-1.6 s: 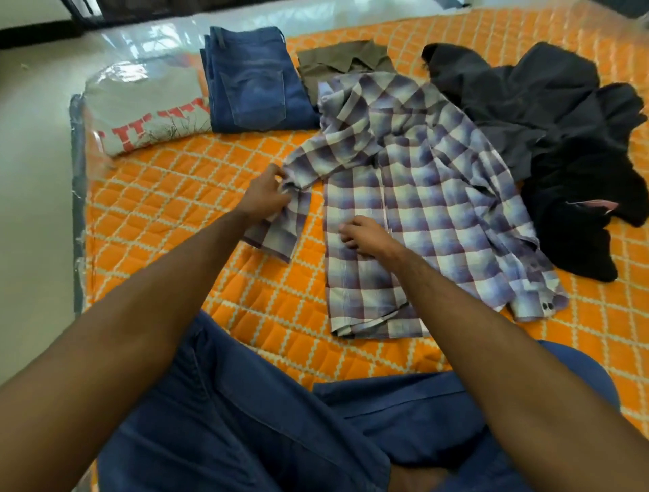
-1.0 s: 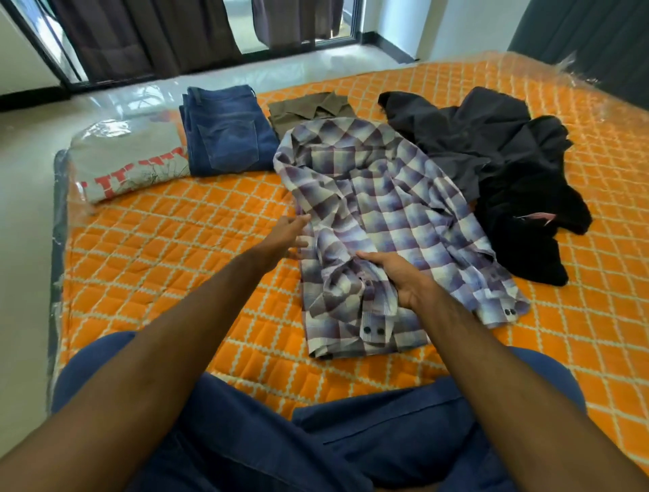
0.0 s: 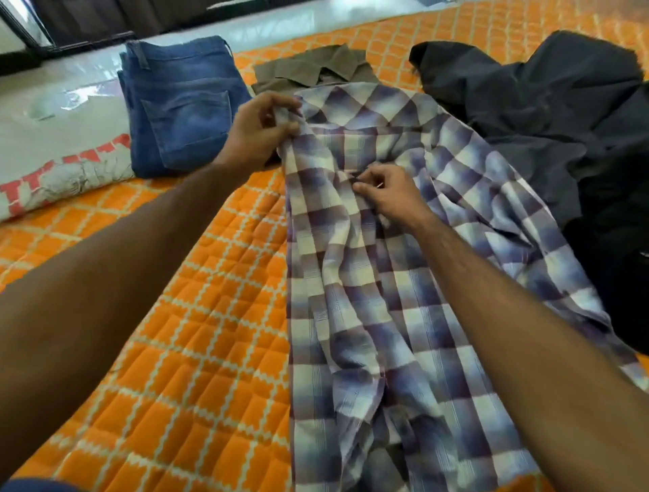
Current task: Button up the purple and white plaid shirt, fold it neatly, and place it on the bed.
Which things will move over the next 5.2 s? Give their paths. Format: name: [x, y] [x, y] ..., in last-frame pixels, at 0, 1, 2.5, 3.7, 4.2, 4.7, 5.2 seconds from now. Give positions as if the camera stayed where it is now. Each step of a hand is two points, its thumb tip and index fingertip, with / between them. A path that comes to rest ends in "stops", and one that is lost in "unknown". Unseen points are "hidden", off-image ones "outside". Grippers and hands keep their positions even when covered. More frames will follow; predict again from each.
purple and white plaid shirt: [411, 279] [418, 274] [440, 303] [419, 285] [413, 275] [412, 279] [423, 296]
left hand: [296, 129]/[297, 108] [308, 158]/[314, 122] [359, 304]/[385, 319] [301, 283]/[288, 265] [312, 181]/[295, 174] [327, 223]/[321, 220] [333, 350]/[329, 370]
right hand: [355, 186]/[355, 187] [302, 289]/[314, 235] [407, 328]/[380, 330] [372, 297]/[379, 300] [372, 204]/[375, 207] [368, 212]/[374, 219] [366, 360]/[375, 361]

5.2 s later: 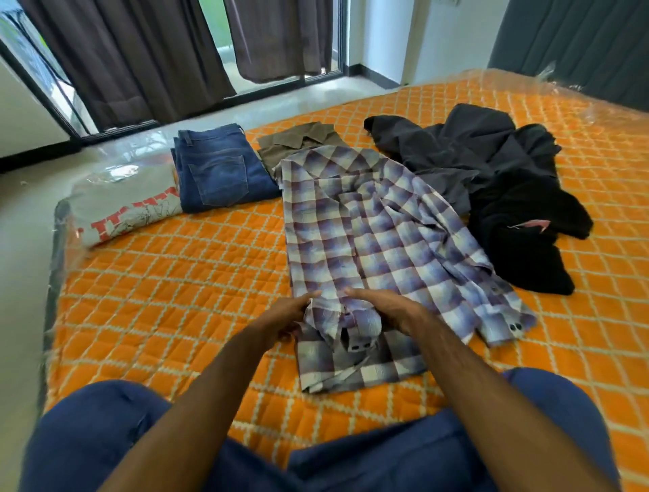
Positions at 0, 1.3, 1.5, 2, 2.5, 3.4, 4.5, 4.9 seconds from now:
purple and white plaid shirt: [370, 254] [371, 262] [371, 261] [369, 254] [376, 250] [322, 298] [321, 305] [330, 311]
left hand: [320, 289]/[320, 311] [331, 359]/[319, 368] [323, 337]/[311, 330] [289, 262]/[283, 248] [299, 227]/[297, 207] [245, 271]/[234, 243] [281, 319]/[276, 293] [314, 309]/[301, 294]
right hand: [339, 292]/[349, 304] [370, 367]/[364, 360] [364, 333]/[374, 334] [280, 338]/[307, 295] [302, 321]/[298, 281] [249, 383]/[237, 337] [390, 327]/[415, 314] [411, 371]/[412, 359]

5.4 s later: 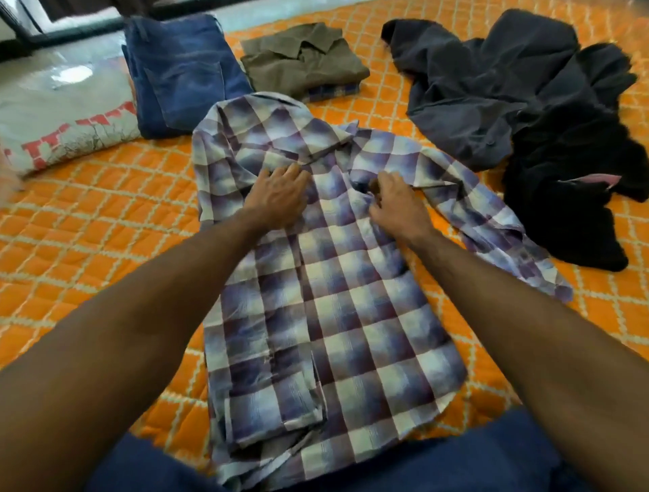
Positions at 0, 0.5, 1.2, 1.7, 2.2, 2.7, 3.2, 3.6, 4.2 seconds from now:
purple and white plaid shirt: [319, 279] [313, 254] [297, 234] [288, 206] [282, 209] [289, 208] [291, 206] [293, 209] [295, 226]
left hand: [308, 197]/[305, 176] [310, 178]/[311, 160] [230, 117]/[214, 111] [174, 86]/[167, 91] [205, 153]/[216, 133] [213, 134]/[214, 139] [189, 138]/[211, 125] [194, 130]/[209, 119] [288, 179]/[284, 157]
right hand: [373, 202]/[377, 189] [326, 146]/[333, 137] [299, 134]/[315, 133] [294, 87]/[294, 81] [221, 157]/[232, 150] [242, 153]/[250, 157] [194, 203]/[200, 157] [197, 216]/[197, 173] [322, 198]/[332, 183]

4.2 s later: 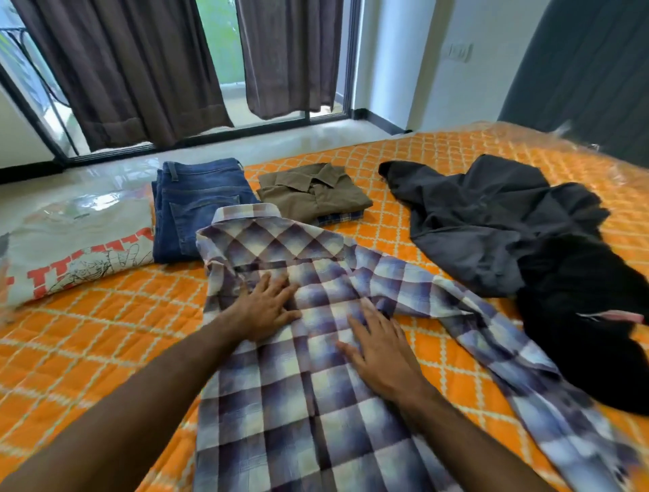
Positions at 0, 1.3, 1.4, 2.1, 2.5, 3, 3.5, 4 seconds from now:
purple and white plaid shirt: [309, 365] [354, 422] [360, 431] [298, 430] [297, 423] [301, 434] [305, 409] [290, 400]
left hand: [302, 310]/[296, 281] [391, 304]/[385, 296] [392, 297]/[383, 289] [314, 318]/[326, 294] [304, 322]/[314, 297] [353, 397]/[361, 378] [313, 329]/[319, 311] [289, 325]/[293, 314]
right hand: [342, 337]/[347, 311] [461, 480]/[455, 454] [462, 483]/[446, 434] outside/[322, 459] outside/[321, 486] outside [389, 291]/[386, 276] [314, 254]/[321, 255]

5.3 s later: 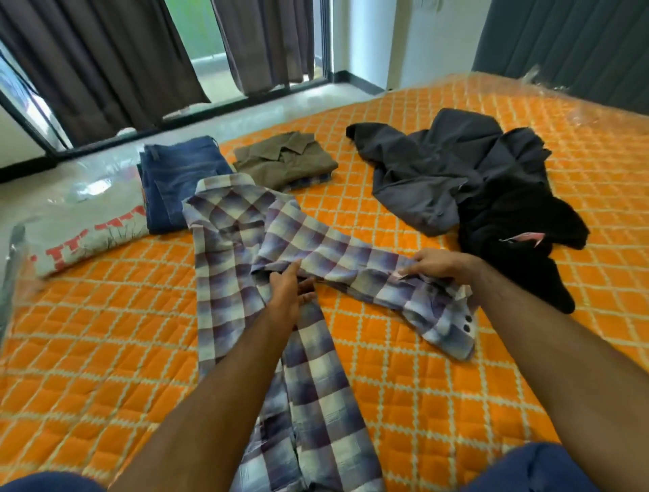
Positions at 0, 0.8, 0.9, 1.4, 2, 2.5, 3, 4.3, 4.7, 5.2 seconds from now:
purple and white plaid shirt: [274, 325] [272, 327] [270, 337] [262, 337] [259, 347] [269, 336] [267, 305] [265, 310] [265, 326] [263, 344]
left hand: [302, 260]/[290, 267] [261, 277]/[266, 283] [268, 296]/[268, 306] [282, 314]/[295, 339] [311, 448]/[298, 436] [257, 275]/[240, 267] [250, 269]/[246, 263] [279, 281]/[277, 254] [293, 297]/[289, 265] [306, 392]/[307, 338]
right hand: [394, 275]/[410, 282] [333, 328]/[318, 334] [320, 344]/[313, 350] [321, 371]/[311, 361] [309, 419]/[311, 401] [311, 299]/[327, 284] [285, 207]/[284, 212] [289, 239]/[295, 228] [310, 321]/[316, 301] [321, 445]/[344, 402]

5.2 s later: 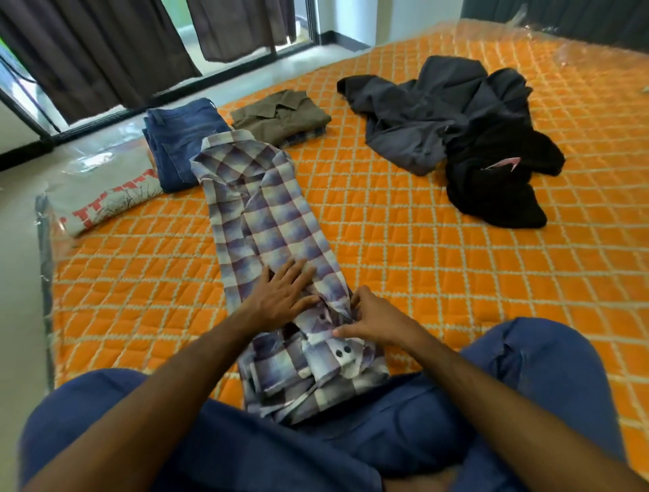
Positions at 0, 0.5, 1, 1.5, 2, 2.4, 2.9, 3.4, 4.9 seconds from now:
purple and white plaid shirt: [279, 264] [279, 268] [279, 270] [282, 269] [276, 268] [274, 271] [274, 270] [265, 259] [281, 264]
left hand: [318, 296]/[314, 262] [309, 314]/[328, 301] [322, 352]/[310, 343] [315, 360]/[304, 316] [316, 417]/[300, 334] [296, 414]/[297, 337] [292, 386]/[302, 341] [282, 356]/[296, 355] [250, 252]/[250, 239]
right hand: [333, 334]/[350, 305] [354, 358]/[341, 345] [342, 386]/[332, 362] [355, 401]/[310, 350] [340, 358]/[301, 344] [341, 338]/[303, 343] [350, 386]/[309, 344] [320, 339]/[304, 338] [284, 239]/[286, 226]

